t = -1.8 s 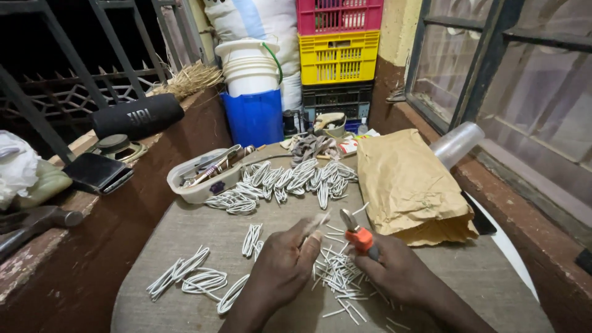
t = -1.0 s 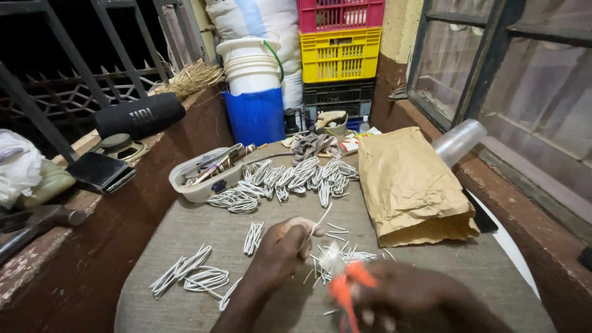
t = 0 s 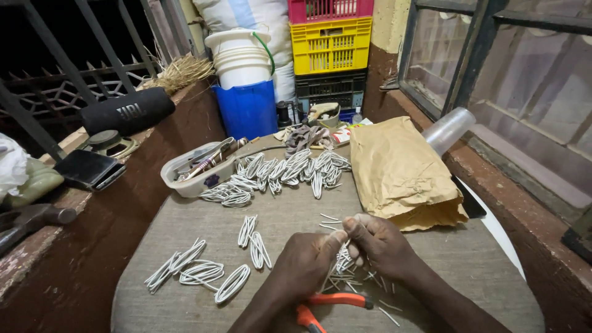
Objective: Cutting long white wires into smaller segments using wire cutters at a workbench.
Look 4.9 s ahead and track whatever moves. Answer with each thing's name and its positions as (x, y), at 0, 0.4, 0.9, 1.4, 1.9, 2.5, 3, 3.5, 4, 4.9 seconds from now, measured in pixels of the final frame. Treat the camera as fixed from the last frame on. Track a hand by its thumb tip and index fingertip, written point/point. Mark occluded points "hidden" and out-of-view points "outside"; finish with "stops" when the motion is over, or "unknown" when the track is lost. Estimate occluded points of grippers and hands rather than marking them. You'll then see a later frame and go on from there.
long coiled white wire: (338, 254) (288, 239) (358, 260) (345, 236) (346, 235) (337, 231) (345, 272) (346, 247) (288, 238) (347, 240)
left hand: (343, 234)/(322, 266) (267, 196)/(286, 223) (362, 283)/(346, 257) (349, 244)/(325, 230) (351, 237)/(320, 236) (344, 236)/(315, 232) (357, 254)/(332, 278) (353, 247)/(328, 271) (266, 198)/(283, 213) (349, 248)/(325, 238)
right hand: (346, 221)/(347, 243) (340, 231)/(346, 252) (383, 198)/(371, 220) (393, 186)/(381, 205) (371, 206)/(357, 215) (371, 205)/(355, 218) (372, 207)/(361, 227) (379, 200)/(365, 223) (376, 201)/(358, 215) (424, 177)/(408, 195)

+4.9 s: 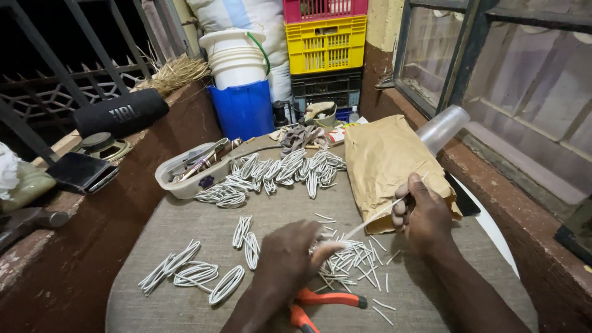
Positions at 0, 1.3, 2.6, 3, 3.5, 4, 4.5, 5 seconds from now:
long coiled white wire: (340, 240) (341, 231) (377, 257) (356, 284) (337, 247) (343, 266) (359, 248) (340, 239)
left hand: (342, 248)/(318, 239) (335, 246)/(346, 221) (380, 270)/(380, 246) (363, 252)/(369, 294) (316, 217)/(309, 248) (335, 253)/(334, 259) (345, 272)/(325, 256) (337, 244)/(311, 244)
right hand: (416, 177)/(400, 195) (405, 181)/(389, 200) (412, 176)/(410, 207) (425, 172)/(412, 205) (436, 170)/(413, 198) (462, 168)/(435, 192) (483, 166)/(449, 187) (482, 170)/(446, 189)

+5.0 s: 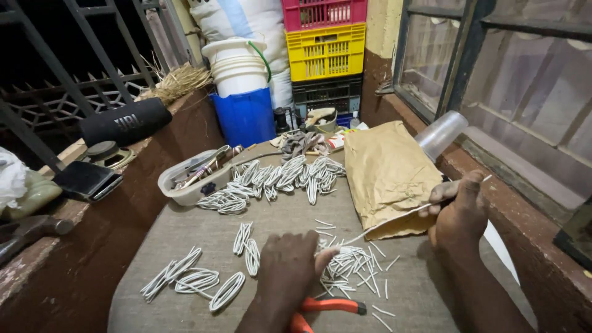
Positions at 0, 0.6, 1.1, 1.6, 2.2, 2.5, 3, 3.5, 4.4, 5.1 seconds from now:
orange-handled wire cutters: (311, 309) (311, 309) (311, 309) (311, 309) (311, 309) (311, 309) (284, 312) (302, 272) (346, 226) (320, 225)
long coiled white wire: (340, 245) (346, 244) (344, 242) (353, 234) (326, 242) (325, 245) (230, 295) (223, 303) (293, 226) (294, 216)
left hand: (337, 250)/(311, 250) (343, 250)/(317, 256) (343, 250)/(317, 260) (329, 256)/(346, 235) (314, 258)/(322, 248) (325, 259)/(331, 238) (292, 242)/(295, 233) (285, 230)/(287, 234) (296, 227)/(295, 240) (292, 228)/(295, 208)
right hand: (480, 175)/(445, 195) (485, 173)/(455, 191) (465, 174)/(436, 196) (454, 178)/(427, 199) (429, 176)/(404, 195) (358, 209)/(336, 224) (333, 319)/(332, 303) (337, 272)/(345, 275) (367, 233)/(351, 228) (346, 249)/(338, 240)

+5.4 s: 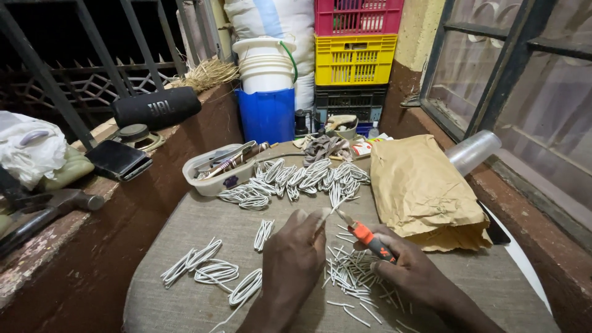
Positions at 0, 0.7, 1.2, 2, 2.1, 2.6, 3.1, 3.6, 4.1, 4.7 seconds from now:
orange-handled wire cutters: (363, 234) (363, 237) (368, 235) (374, 236) (373, 237) (366, 242) (364, 243) (373, 235) (375, 236) (373, 240)
long coiled white wire: (323, 219) (333, 225) (252, 272) (236, 294) (232, 298) (235, 305) (237, 306) (235, 286) (242, 285) (247, 288)
left hand: (322, 229)/(322, 210) (334, 236)/(330, 223) (326, 231)/(324, 229) (329, 229)/(327, 220) (330, 229)/(329, 224) (335, 237)/(333, 220) (342, 240)/(338, 228) (334, 236)/(334, 224) (340, 236)/(338, 229) (339, 234)/(341, 224)
right hand: (373, 266)/(356, 248) (359, 257)/(361, 222) (360, 258)/(357, 247) (366, 252)/(360, 244) (362, 251)/(359, 236) (357, 257)/(366, 265) (353, 257)/(361, 262) (358, 248)/(369, 256) (359, 246)/(368, 267) (359, 255)/(351, 275)

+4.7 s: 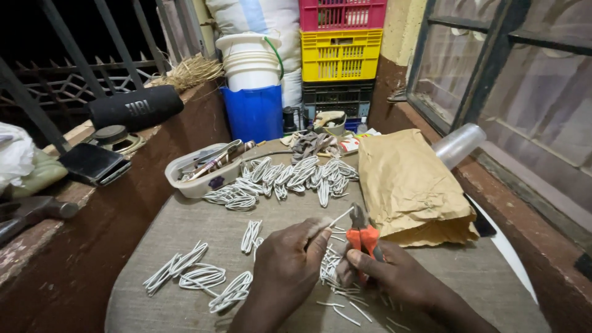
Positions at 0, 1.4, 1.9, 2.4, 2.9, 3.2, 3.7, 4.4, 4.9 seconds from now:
orange-handled wire cutters: (363, 238) (367, 229) (374, 227) (364, 236) (354, 244) (358, 240) (361, 238) (372, 232) (361, 245)
long coiled white wire: (233, 294) (319, 229) (332, 233) (321, 225) (329, 230) (331, 229) (328, 230) (324, 224) (322, 226)
left hand: (327, 233)/(330, 223) (324, 235)/(317, 234) (333, 237)/(346, 251) (319, 235)/(317, 221) (327, 241)/(327, 232) (329, 242)/(327, 229) (328, 242)/(325, 223) (323, 232)/(320, 248) (321, 233)/(313, 242)
right hand: (349, 253)/(342, 274) (354, 238)/(351, 226) (359, 235)/(358, 251) (346, 246)/(346, 280) (340, 259)/(325, 247) (342, 254)/(328, 248) (344, 249)/(345, 251) (358, 236)/(353, 260) (351, 256)/(343, 245)

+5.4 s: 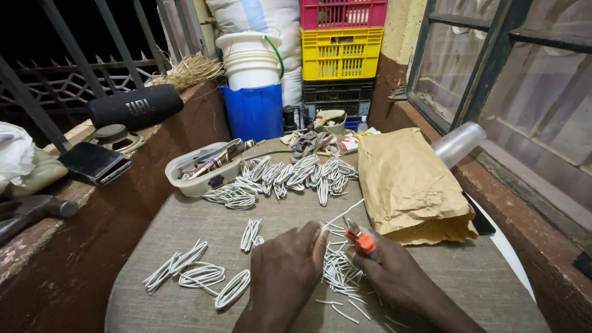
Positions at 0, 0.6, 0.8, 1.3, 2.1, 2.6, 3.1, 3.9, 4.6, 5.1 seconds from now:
orange-handled wire cutters: (362, 240) (364, 240) (363, 241) (364, 240) (364, 247) (361, 243) (351, 248) (351, 248) (349, 252) (355, 254)
long coiled white wire: (326, 226) (334, 230) (335, 230) (336, 230) (329, 226) (326, 223) (320, 221) (330, 231) (334, 232) (341, 234)
left hand: (326, 235)/(316, 240) (333, 242)/(324, 244) (334, 242)/(324, 248) (333, 243)/(323, 247) (328, 232)/(339, 238) (322, 230)/(337, 231) (317, 232)/(332, 236) (324, 240)/(321, 250) (329, 241)/(327, 251) (336, 247)/(338, 243)
right hand: (347, 252)/(344, 234) (348, 250)/(349, 246) (346, 249)/(344, 245) (344, 247)/(344, 258) (342, 251)/(349, 279) (350, 254)/(347, 263) (344, 264)/(369, 288) (356, 265)/(367, 272) (331, 275)/(328, 264) (336, 263)/(325, 268)

